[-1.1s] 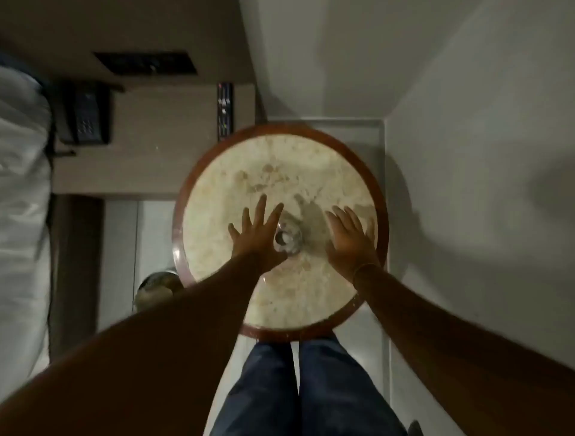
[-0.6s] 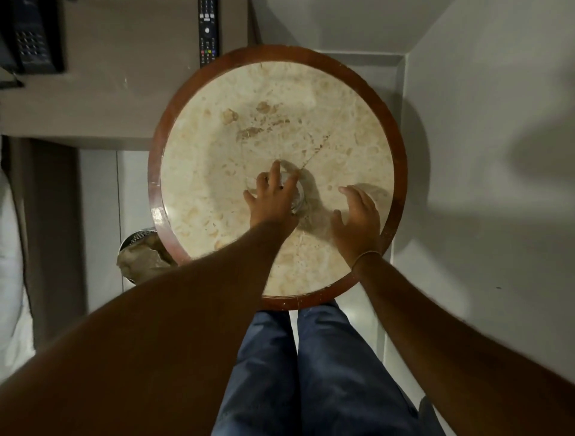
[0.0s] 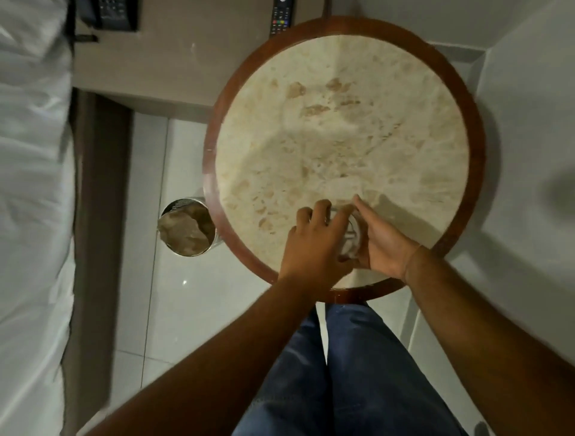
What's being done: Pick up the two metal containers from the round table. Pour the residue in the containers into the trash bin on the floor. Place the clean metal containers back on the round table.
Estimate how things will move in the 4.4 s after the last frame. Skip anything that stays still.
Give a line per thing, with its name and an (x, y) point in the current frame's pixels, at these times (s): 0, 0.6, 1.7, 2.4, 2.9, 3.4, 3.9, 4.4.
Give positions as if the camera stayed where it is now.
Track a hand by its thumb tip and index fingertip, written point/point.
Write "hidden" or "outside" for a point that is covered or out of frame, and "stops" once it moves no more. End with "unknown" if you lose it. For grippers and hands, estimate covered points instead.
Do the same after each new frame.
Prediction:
shiny metal ashtray lid with center hole: (342, 234) (233, 272) (166, 339) (168, 326) (153, 315) (197, 253) (320, 208) (344, 178)
round metal ashtray bowl: (351, 234) (267, 258) (127, 255) (142, 254) (141, 253) (227, 240) (329, 208) (351, 179)
left hand: (354, 262)/(346, 205) (262, 284)/(220, 240) (176, 326)/(150, 330) (181, 312)/(151, 318) (166, 300)/(132, 309) (225, 263)/(186, 215) (347, 230)/(323, 172) (362, 201)/(348, 151)
right hand: (353, 197)/(324, 221) (249, 229)/(243, 251) (124, 269)/(125, 237) (134, 270)/(135, 230) (128, 238)/(147, 241) (227, 224)/(216, 233) (354, 192)/(330, 203) (426, 214)/(407, 215)

